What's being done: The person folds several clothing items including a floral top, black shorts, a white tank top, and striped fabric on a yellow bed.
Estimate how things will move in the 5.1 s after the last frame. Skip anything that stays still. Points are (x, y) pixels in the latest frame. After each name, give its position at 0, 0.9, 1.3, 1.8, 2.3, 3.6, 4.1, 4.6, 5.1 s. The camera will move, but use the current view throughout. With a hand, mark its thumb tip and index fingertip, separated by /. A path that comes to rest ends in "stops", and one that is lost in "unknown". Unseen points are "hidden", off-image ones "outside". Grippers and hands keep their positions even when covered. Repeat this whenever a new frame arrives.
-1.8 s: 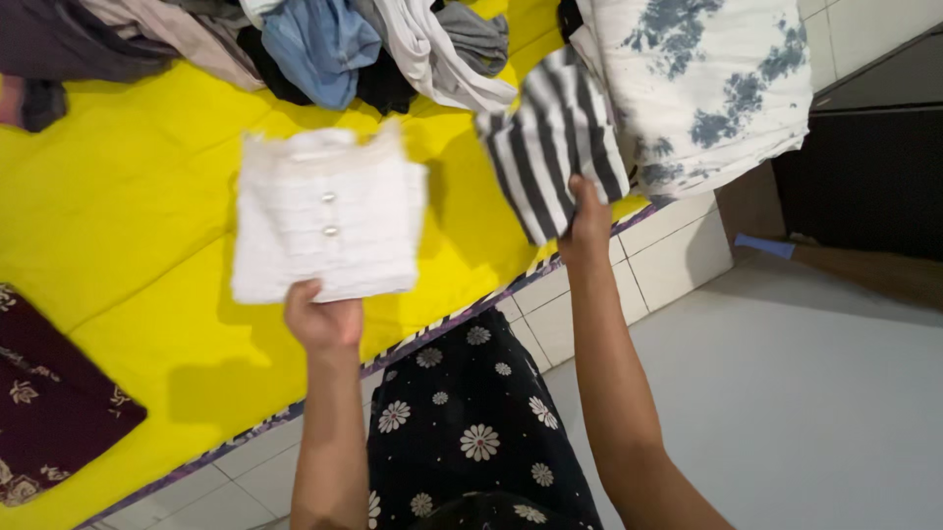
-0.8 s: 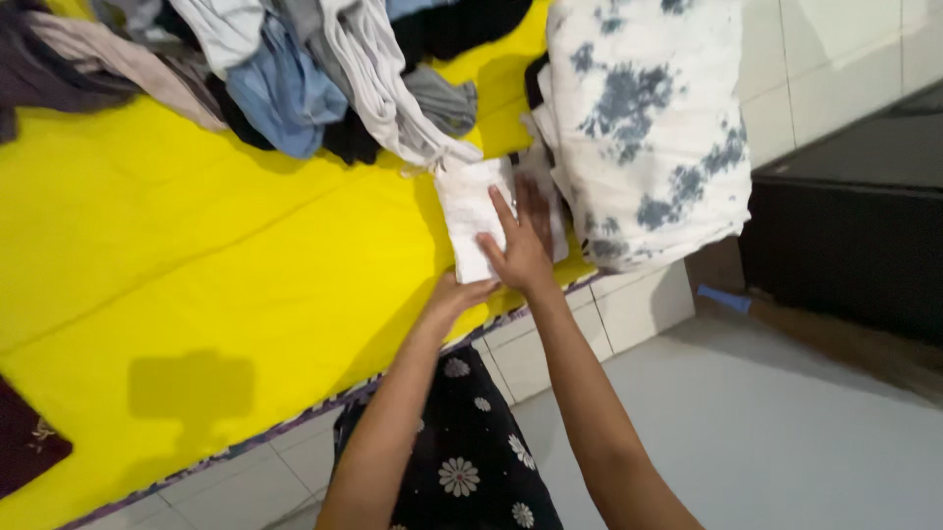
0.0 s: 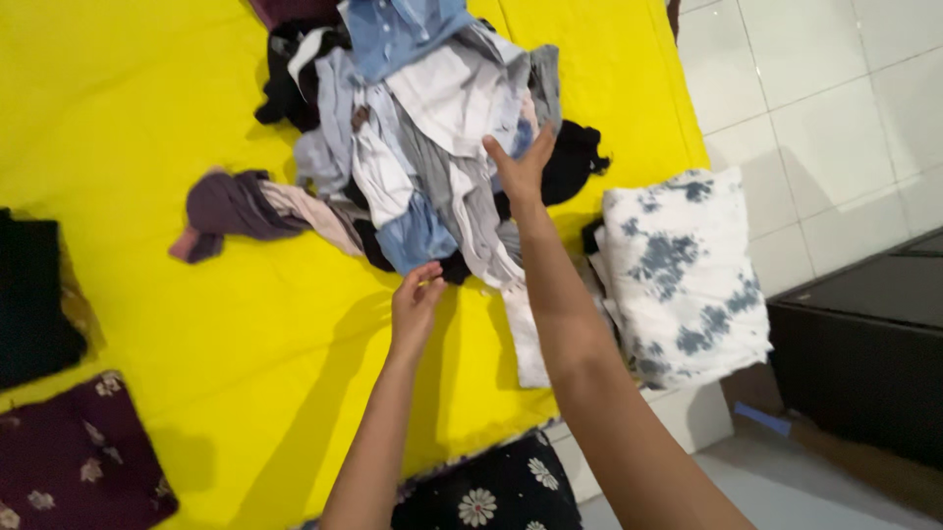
black pinstriped shorts: hidden (428, 157) (356, 66) (321, 130) (345, 413) (402, 500) (310, 507) outside (265, 446)
light blue garment: (413, 236) (299, 187) (405, 239) (527, 169) stops
pale pink garment: (317, 213) (389, 229) (353, 196) (376, 255) stops
maroon towel: (292, 10) (292, 10) (459, 20) (411, 89) stops
left hand: (440, 282)/(436, 267) (362, 217)/(360, 210) (354, 183)/(358, 172) (326, 275)/(306, 248) (245, 443)/(245, 427) outside (147, 506)/(166, 481) outside (140, 467)/(167, 426)
right hand: (485, 142)/(540, 120) (422, 228)/(461, 187) (372, 194)/(387, 96) (388, 197)/(373, 161) (454, 409)/(441, 386) (371, 466)/(370, 460) (424, 492)/(439, 483) outside (403, 429)/(402, 425)

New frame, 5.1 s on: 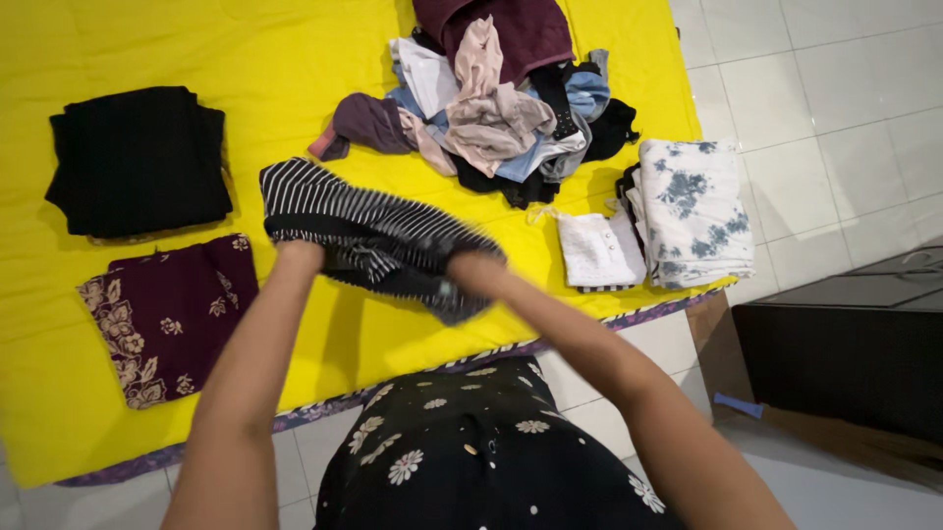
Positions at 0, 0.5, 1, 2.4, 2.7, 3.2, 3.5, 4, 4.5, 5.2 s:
black pinstriped shorts: (376, 236) (421, 234) (466, 242) (450, 222) (454, 208) (455, 212) (491, 169) (395, 244) (375, 257) (389, 244)
left hand: (321, 184)/(339, 170) (387, 269)/(385, 279) (375, 308)/(385, 300) (376, 145)/(369, 143) (467, 173)/(440, 150) (462, 161)/(481, 129) (434, 156)/(444, 130) (302, 371)/(312, 333) (343, 377)/(338, 372) (379, 317)/(366, 298)
right hand: (463, 277)/(462, 277) (488, 267)/(491, 264) (523, 192)/(524, 199) (559, 149)/(561, 121) (472, 180)/(468, 151) (542, 174)/(537, 138) (540, 187)/(546, 141) (427, 329)/(429, 319) (450, 233)/(453, 226) (398, 306)/(400, 322)

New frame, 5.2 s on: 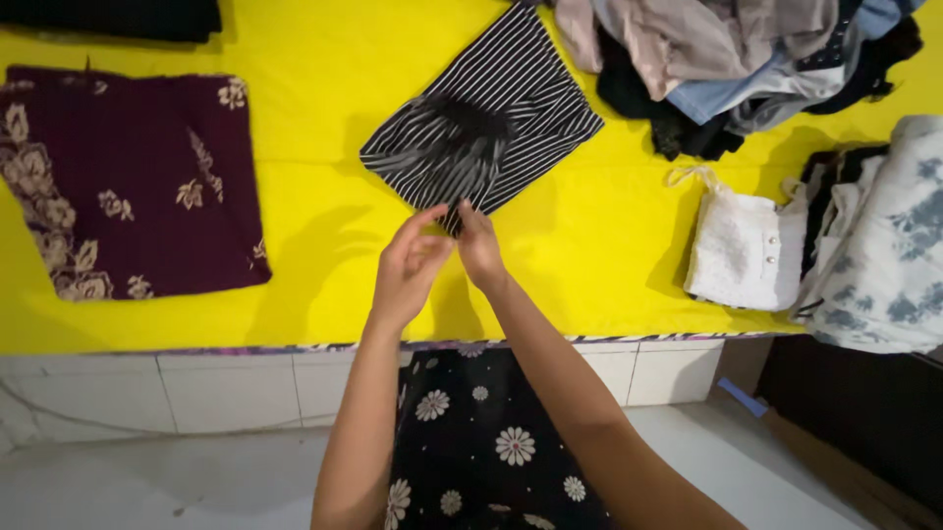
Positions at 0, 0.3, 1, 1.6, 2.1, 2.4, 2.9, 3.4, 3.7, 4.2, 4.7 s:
white buttoned top: (746, 249) (746, 249) (746, 249) (806, 218) (768, 279) (851, 286) (840, 271) (780, 259) (787, 227) stops
black pinstriped shorts: (479, 130) (479, 135) (497, 163) (616, 247) (659, 252) (682, 254) (719, 258) (718, 209) stops
white tank top: hidden hidden hidden hidden hidden hidden hidden (789, 65) (789, 65) outside (613, 5)
gray garment: hidden hidden hidden hidden hidden hidden hidden (775, 83) (775, 83) (837, 78) outside
left hand: (445, 254)/(429, 215) (417, 212)/(401, 205) (484, 184)/(478, 174) (585, 258)/(566, 241) (674, 273)/(687, 267) (736, 257)/(749, 264) (712, 240)/(701, 244) (710, 255)/(708, 247) (735, 181)/(743, 157) (722, 68)/(727, 54) outside/(698, 2)
right hand: (459, 210)/(455, 229) (451, 245)/(463, 240) (526, 181)/(528, 185) (818, 258)/(826, 234) (693, 324)/(744, 268) (767, 323)/(832, 286) (836, 295)/(878, 269) (738, 256)/(791, 242) (759, 228)/(827, 209) outside (832, 206)/(793, 194)

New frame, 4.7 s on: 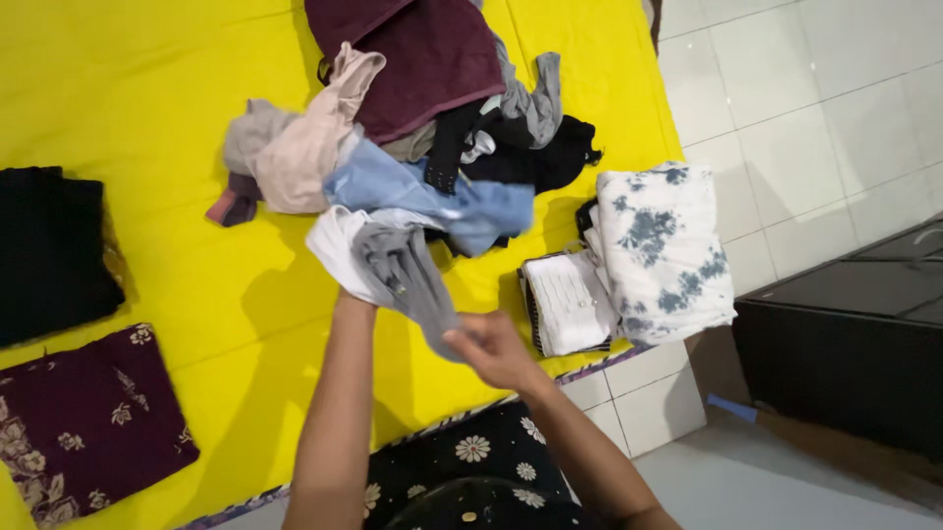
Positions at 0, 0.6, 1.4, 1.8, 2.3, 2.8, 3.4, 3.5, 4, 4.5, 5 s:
white tank top: (342, 247) (290, 329) (348, 440) (321, 396) (344, 419) (374, 379) (366, 417) (368, 425) (353, 404) (344, 398) (375, 384)
gray garment: (410, 280) (486, 341) (456, 397) stops
left hand: (389, 222)/(402, 220) (242, 372)/(249, 356) (264, 438)/(322, 414) (339, 441)/(325, 402) (317, 435)/(313, 393) (269, 409)/(273, 399) (367, 435)/(359, 405) (365, 427)/(358, 406) (338, 437)/(328, 418) (246, 372)/(256, 359) (297, 398)/(316, 400)
right hand: (451, 336)/(442, 332) (528, 285)/(533, 283) (357, 467)/(344, 459) (367, 412)/(360, 379) (366, 427)/(349, 424) (461, 349)/(449, 336) (342, 424)/(360, 429) (343, 462)/(367, 444) (380, 405)/(359, 389) (387, 443)/(384, 415) (430, 355)/(441, 337)

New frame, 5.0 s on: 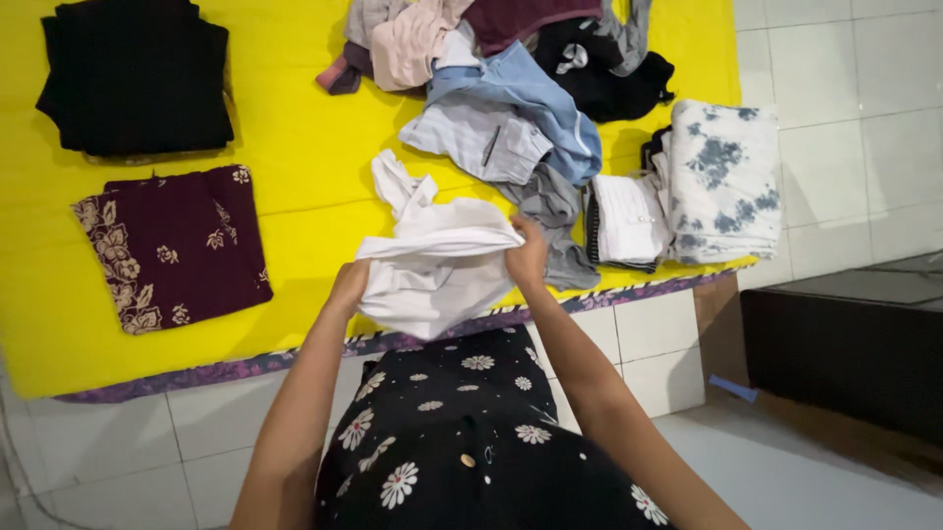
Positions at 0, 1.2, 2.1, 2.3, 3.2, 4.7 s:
white tank top: (435, 262) (451, 236) (416, 114) (436, 171) (405, 183) (427, 175)
left hand: (369, 251)/(378, 265) (385, 268)/(371, 249) (277, 145)/(259, 97) (287, 224)/(287, 211) (344, 329)/(332, 320) (286, 253)/(287, 233)
right hand: (504, 229)/(516, 216) (525, 263)/(519, 235) (572, 143)/(579, 96) (564, 181)/(576, 164) (509, 291)/(498, 284) (612, 215)/(615, 205)

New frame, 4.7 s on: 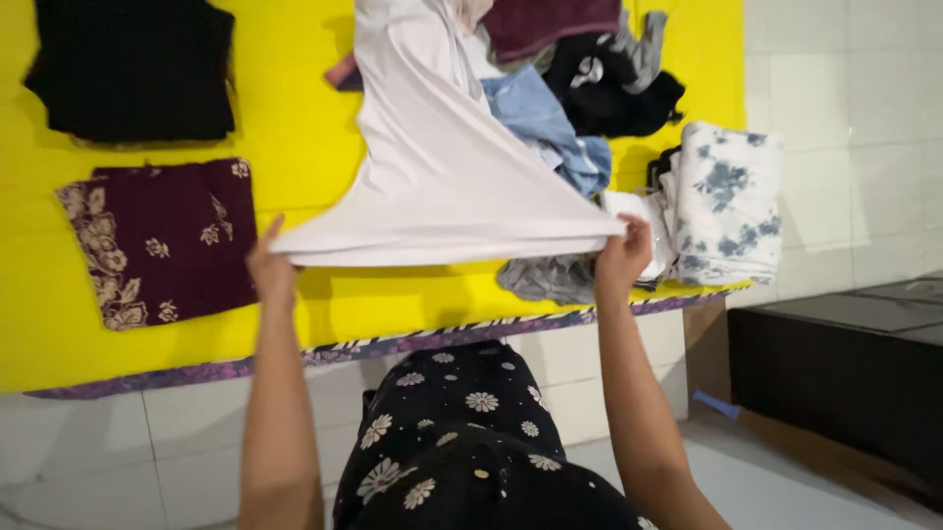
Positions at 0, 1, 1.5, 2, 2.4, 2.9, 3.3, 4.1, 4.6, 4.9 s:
white tank top: (435, 177) (435, 127) (415, 168) (416, 254) (416, 254) (405, 256) (412, 120) (401, 258) (394, 249) (371, 249)
left hand: (284, 246)/(286, 226) (211, 34)/(230, 12) (71, 209)/(101, 210) (313, 321)/(308, 316) (336, 275)/(333, 273) (281, 263)/(287, 249) (194, 177)/(172, 171) (291, 295)/(282, 289) (321, 274)/(316, 275) (344, 275)/(330, 259)
right hand: (616, 228)/(620, 218) (662, 91)/(659, 75) (714, 203)/(715, 190) (514, 298)/(512, 297) (496, 243)/(499, 236) (523, 221)/(519, 219) (617, 118)/(614, 106) (517, 234)/(518, 234) (485, 232)/(486, 232) (406, 270)/(408, 244)

